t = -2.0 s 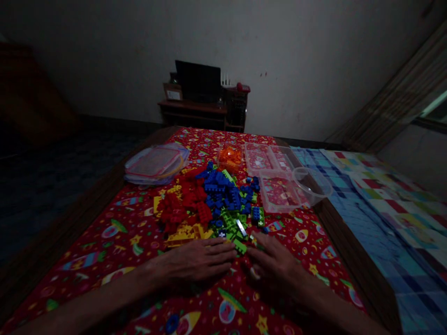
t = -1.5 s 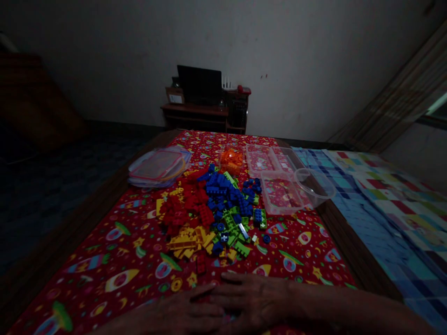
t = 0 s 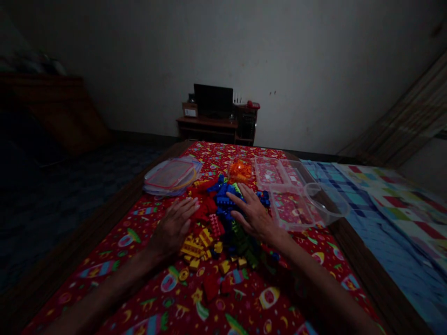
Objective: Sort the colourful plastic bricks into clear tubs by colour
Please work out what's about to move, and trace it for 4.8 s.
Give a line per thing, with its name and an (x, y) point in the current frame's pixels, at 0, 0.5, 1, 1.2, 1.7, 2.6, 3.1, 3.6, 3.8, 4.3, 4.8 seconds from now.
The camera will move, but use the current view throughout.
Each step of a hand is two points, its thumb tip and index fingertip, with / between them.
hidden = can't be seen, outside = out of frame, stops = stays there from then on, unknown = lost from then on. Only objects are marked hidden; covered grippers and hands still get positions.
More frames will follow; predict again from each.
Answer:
small clear plastic tub: (241, 171) (241, 171) (237, 169) (244, 164) (238, 177) (224, 177) (221, 180) (227, 171) (228, 167) (229, 157) (245, 166)
left hand: (188, 222)/(200, 206) (190, 199)/(200, 187) (213, 208)/(222, 196) (219, 216)/(225, 204) (215, 216)/(223, 209) (220, 218)/(224, 219) (230, 197)/(236, 189) (227, 209)/(233, 206) (227, 207)/(233, 201) (225, 203)/(231, 196) (224, 210)/(230, 204)
right hand: (232, 216)/(226, 200) (246, 169)/(248, 172) (262, 185)/(252, 173) (255, 164)/(252, 161) (254, 171)/(248, 166) (252, 185)/(228, 177) (247, 189)/(220, 182) (250, 177)/(231, 168) (249, 173)/(234, 165) (250, 160)/(237, 149) (256, 160)/(256, 160)

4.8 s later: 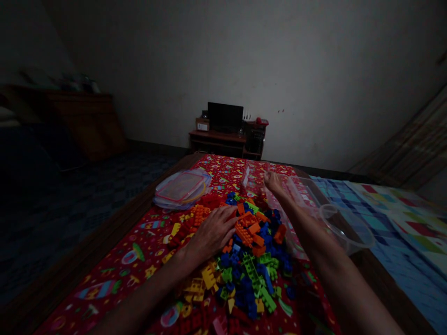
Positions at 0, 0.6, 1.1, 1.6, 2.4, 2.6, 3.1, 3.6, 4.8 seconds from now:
pile of colourful plastic bricks: (234, 253) (229, 257) (229, 257) (227, 258) (220, 251) (214, 250) (218, 248) (217, 254) (218, 256)
left hand: (235, 230)/(241, 223) (177, 210)/(180, 196) unknown
right hand: (267, 176)/(267, 176) (267, 186)/(267, 187) (267, 219)/(259, 208) (280, 255)/(272, 235) (243, 249)/(247, 226) (229, 243)/(234, 219) (259, 210)/(259, 201) (233, 209)/(236, 205) (238, 279)/(239, 235)

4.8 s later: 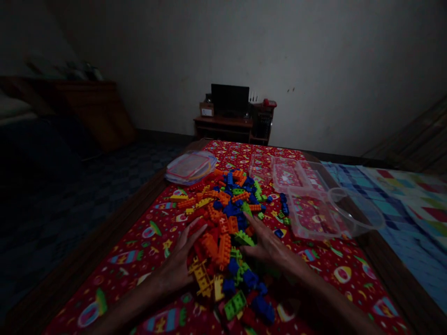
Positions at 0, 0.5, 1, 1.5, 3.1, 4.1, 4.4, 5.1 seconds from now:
pile of colourful plastic bricks: (225, 234) (231, 239) (226, 222) (227, 219) (219, 230) (220, 231) (221, 233) (227, 235)
left hand: (208, 266)/(206, 224) (213, 220)/(223, 199) (228, 301)/(245, 304) (218, 217)/(226, 208) (189, 191)/(190, 185) (175, 232)/(175, 212) (196, 213)/(187, 197) (204, 212)/(209, 191)
right hand: (243, 253)/(245, 215) (253, 229)/(249, 202) (245, 295)/(229, 278) (232, 198)/(226, 183) unknown

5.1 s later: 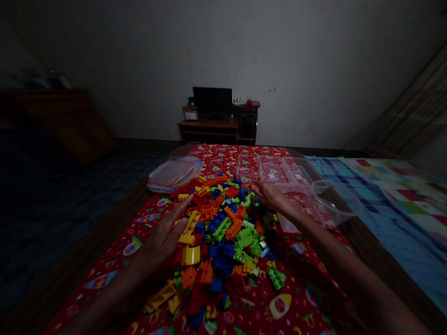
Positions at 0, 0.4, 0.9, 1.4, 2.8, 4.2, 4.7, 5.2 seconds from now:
pile of colourful plastic bricks: (217, 240) (213, 240) (212, 239) (216, 236) (216, 238) (213, 236) (208, 216) (204, 226)
left hand: (188, 219)/(192, 198) (148, 272)/(151, 244) (183, 302)/(172, 260) (195, 244)/(191, 217) (159, 232)/(162, 216) unknown
right hand: (252, 191)/(252, 188) (248, 217)/(244, 208) (257, 251)/(247, 227) (237, 220)/(226, 208) (235, 191)/(235, 185) (257, 317)/(230, 322) (221, 234)/(209, 216) (261, 235)/(261, 214)

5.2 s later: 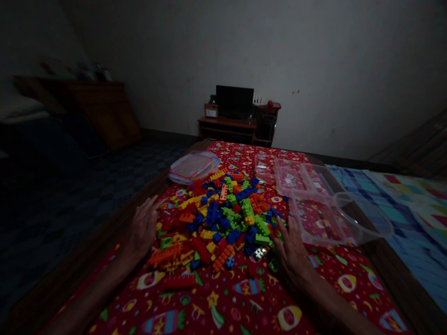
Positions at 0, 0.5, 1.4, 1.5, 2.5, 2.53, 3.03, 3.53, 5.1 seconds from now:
square clear plastic tub: (319, 220) (319, 220) (319, 220) (319, 220) (319, 220) (319, 220) (319, 220) (319, 220) (332, 220)
left hand: (157, 212)/(167, 201) (178, 206)/(183, 196) (178, 206)/(187, 199) (176, 206)/(184, 198) stops
right hand: (274, 240)/(276, 218) (265, 205)/(264, 192) (250, 200)/(245, 197) (250, 202)/(247, 194) (262, 240)/(264, 221) (259, 240)/(261, 220) (251, 226)/(250, 211) (250, 191)/(248, 185) (296, 222)/(284, 215)

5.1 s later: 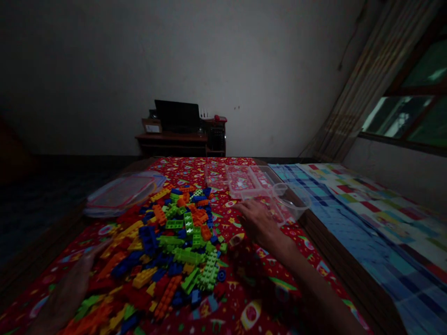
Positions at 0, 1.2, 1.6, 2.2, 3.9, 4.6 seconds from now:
pile of colourful plastic bricks: (158, 253) (158, 253) (158, 253) (158, 253) (194, 243) (187, 249)
right hand: (244, 221)/(234, 217) (283, 207)/(276, 205) (280, 196)/(275, 197) (221, 234)/(225, 248) (241, 213)/(241, 228) (198, 301)/(196, 296)

